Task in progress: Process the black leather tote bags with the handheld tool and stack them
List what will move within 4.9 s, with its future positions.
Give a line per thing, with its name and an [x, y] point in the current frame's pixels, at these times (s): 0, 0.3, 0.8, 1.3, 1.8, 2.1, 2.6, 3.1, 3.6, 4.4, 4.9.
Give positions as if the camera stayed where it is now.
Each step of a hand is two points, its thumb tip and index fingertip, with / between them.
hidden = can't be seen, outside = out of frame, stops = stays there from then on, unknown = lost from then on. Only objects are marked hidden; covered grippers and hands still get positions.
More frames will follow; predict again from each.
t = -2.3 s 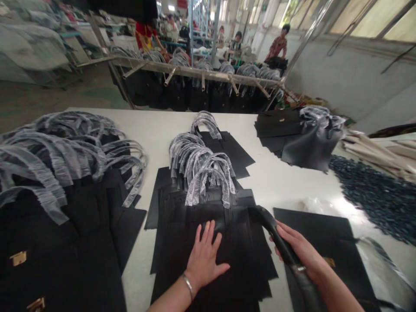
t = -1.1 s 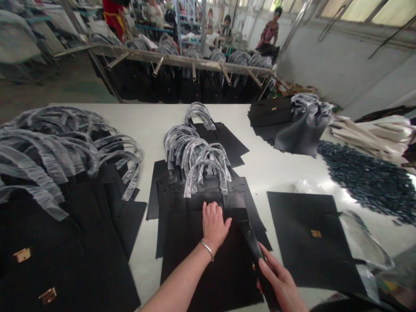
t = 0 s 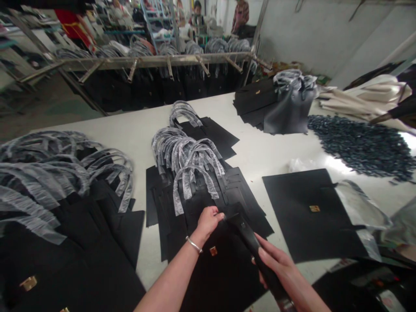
black handheld tool with hose: [252, 244] [251, 242] [253, 220] [233, 254] [211, 252] [201, 255] [186, 259] [179, 251] [266, 274] [305, 294] [258, 268]
black leather tote panel with gold clasp: [214, 258] [215, 258] [215, 259] [221, 269] [222, 271] [225, 269] [227, 264] [226, 265] [225, 268] [225, 273] [220, 272]
left hand: [224, 214]/[219, 218] [222, 215]/[219, 218] [222, 216]/[222, 214] [211, 257]/[218, 250] [209, 280]/[215, 266] [215, 281]/[219, 264] [218, 278]/[220, 262] [213, 276]/[219, 265] [193, 244]/[189, 240] [235, 278]/[237, 258] [227, 278]/[234, 261]
right hand: [255, 243]/[250, 231] [256, 246]/[251, 233] [251, 214]/[251, 206] [243, 271]/[241, 252] [206, 251]/[211, 235] [201, 267]/[206, 244] [183, 263]/[190, 243] [178, 263]/[186, 237] [270, 295]/[277, 265] outside/[310, 285] [257, 259]/[254, 248]

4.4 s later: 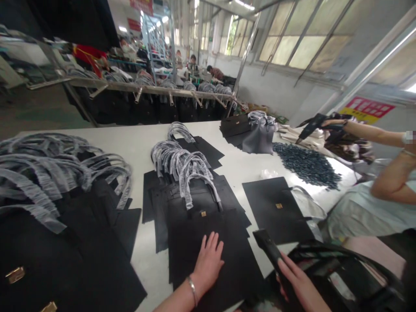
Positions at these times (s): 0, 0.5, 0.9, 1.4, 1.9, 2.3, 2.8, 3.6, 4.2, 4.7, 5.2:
black handheld tool with hose: [272, 254] [241, 245] [233, 229] [212, 246] [206, 249] [227, 225] [239, 241] [225, 217] [173, 232] [249, 226] [271, 263]
black leather tote panel with gold clasp: [214, 256] [210, 256] [210, 257] [211, 259] [215, 256] [215, 254] [213, 256] [214, 255] [215, 251] [207, 258] [202, 257]
left hand: [223, 259]/[224, 243] [216, 261]/[222, 245] [216, 260]/[222, 244] [220, 273]/[226, 260] [222, 272]/[224, 257] [219, 267]/[224, 254] [219, 266]/[224, 253] [220, 266]/[224, 253] [222, 269]/[225, 257] [213, 268]/[217, 256] [241, 236]/[241, 236]
right hand: [278, 258]/[276, 252] [240, 236]/[237, 234] [234, 223]/[231, 220] [217, 249]/[214, 241] [208, 252]/[205, 244] [227, 226]/[227, 219] [238, 235]/[239, 233] [223, 217]/[224, 212] [173, 235]/[176, 226] [250, 230]/[251, 222] [276, 265]/[271, 259]

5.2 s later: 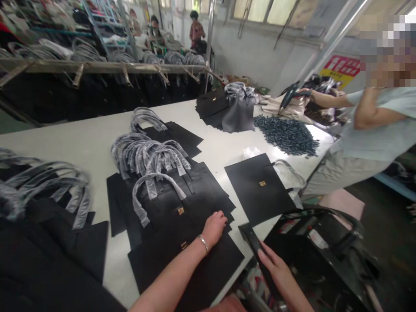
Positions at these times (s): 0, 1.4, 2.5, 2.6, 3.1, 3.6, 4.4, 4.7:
black handheld tool with hose: [255, 246] [239, 234] [258, 236] [258, 237] [257, 235] [256, 230] [253, 222] [256, 238]
black leather tote panel with gold clasp: [187, 256] [184, 264] stops
left hand: [226, 224]/[226, 224] [221, 214]/[223, 213] [233, 221]/[235, 217] [233, 221]/[234, 216] [233, 221]/[232, 218] [216, 209]/[223, 206] [220, 214]/[224, 212] [224, 213]/[226, 213]
right hand: [260, 249]/[256, 241] [246, 236]/[242, 232] [260, 236]/[261, 235] stops

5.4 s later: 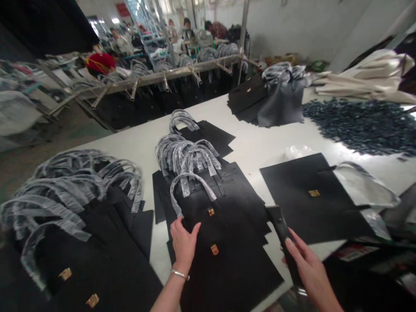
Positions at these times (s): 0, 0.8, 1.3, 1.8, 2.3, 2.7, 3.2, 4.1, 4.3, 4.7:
black handheld tool with hose: [283, 232] hidden hidden hidden [243, 220] [254, 210] [255, 213] [245, 196] [241, 192] [259, 202]
black leather tote panel with gold clasp: [218, 259] [213, 251] [90, 280] [92, 284] stops
black leather tote panel with gold clasp: [211, 212] [211, 212] [211, 212] [212, 221] [215, 243] [219, 246] [221, 248] [219, 242] stops
left hand: [197, 222]/[184, 217] [181, 229]/[175, 232] [104, 244]/[87, 241] [220, 204]/[214, 191] [226, 225]/[218, 207] [228, 230]/[227, 215] [238, 234]/[238, 216] stops

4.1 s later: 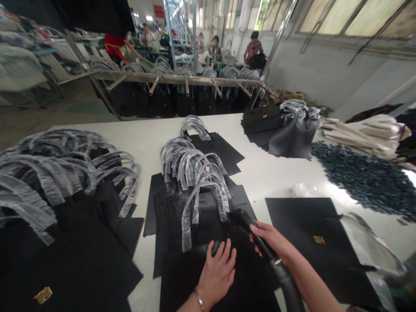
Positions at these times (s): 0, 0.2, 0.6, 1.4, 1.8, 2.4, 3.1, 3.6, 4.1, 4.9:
black handheld tool with hose: [252, 229] [248, 222] [267, 240] [263, 218] [274, 226] [283, 298] [206, 280] [217, 264] [189, 280] [205, 281]
black leather tote panel with gold clasp: [213, 277] [213, 275] [214, 278] [215, 274] [215, 286] outside [222, 311] [221, 304] [234, 298] [222, 309]
left hand: [237, 270]/[237, 250] [237, 269]/[237, 250] [237, 270]/[237, 249] [236, 269]/[237, 249] [237, 269]/[238, 250] [224, 301]/[229, 279] outside/[219, 301] outside/[217, 300] outside/[232, 302] [181, 279]/[187, 271]
right hand: [248, 223]/[246, 225] [245, 217]/[243, 217] [268, 236]/[266, 236] [260, 212]/[261, 217] [274, 228]/[270, 222] [287, 311]/[285, 291] [203, 293]/[208, 269] [209, 277]/[219, 253] [187, 291]/[195, 265] [205, 305]/[211, 273]

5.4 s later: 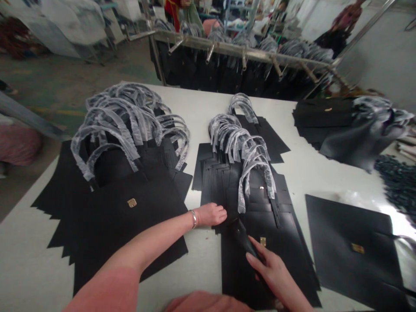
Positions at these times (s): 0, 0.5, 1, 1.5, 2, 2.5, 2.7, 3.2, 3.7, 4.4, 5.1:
black handheld tool with hose: [246, 242] [245, 242] [244, 244] [243, 244] [243, 245] [242, 244] [243, 244] [244, 241] [247, 225] [249, 238] [268, 229]
left hand: [224, 217]/[222, 220] [215, 201]/[219, 201] [225, 218]/[221, 220] [221, 213]/[224, 215] [226, 218]/[223, 220] [212, 199]/[218, 201] [221, 215]/[220, 209] [226, 223]/[224, 218] [231, 227]/[229, 224] [230, 227]/[230, 219] [230, 223]/[229, 220]
right hand: [249, 252]/[246, 238] [248, 254]/[246, 239] [247, 255]/[245, 239] [248, 258]/[245, 240] [247, 259]/[245, 241] [246, 257]/[244, 239] [246, 259]/[245, 241] [247, 252]/[243, 235] [252, 235]/[250, 221] [252, 245]/[247, 228] [270, 237]/[268, 225]

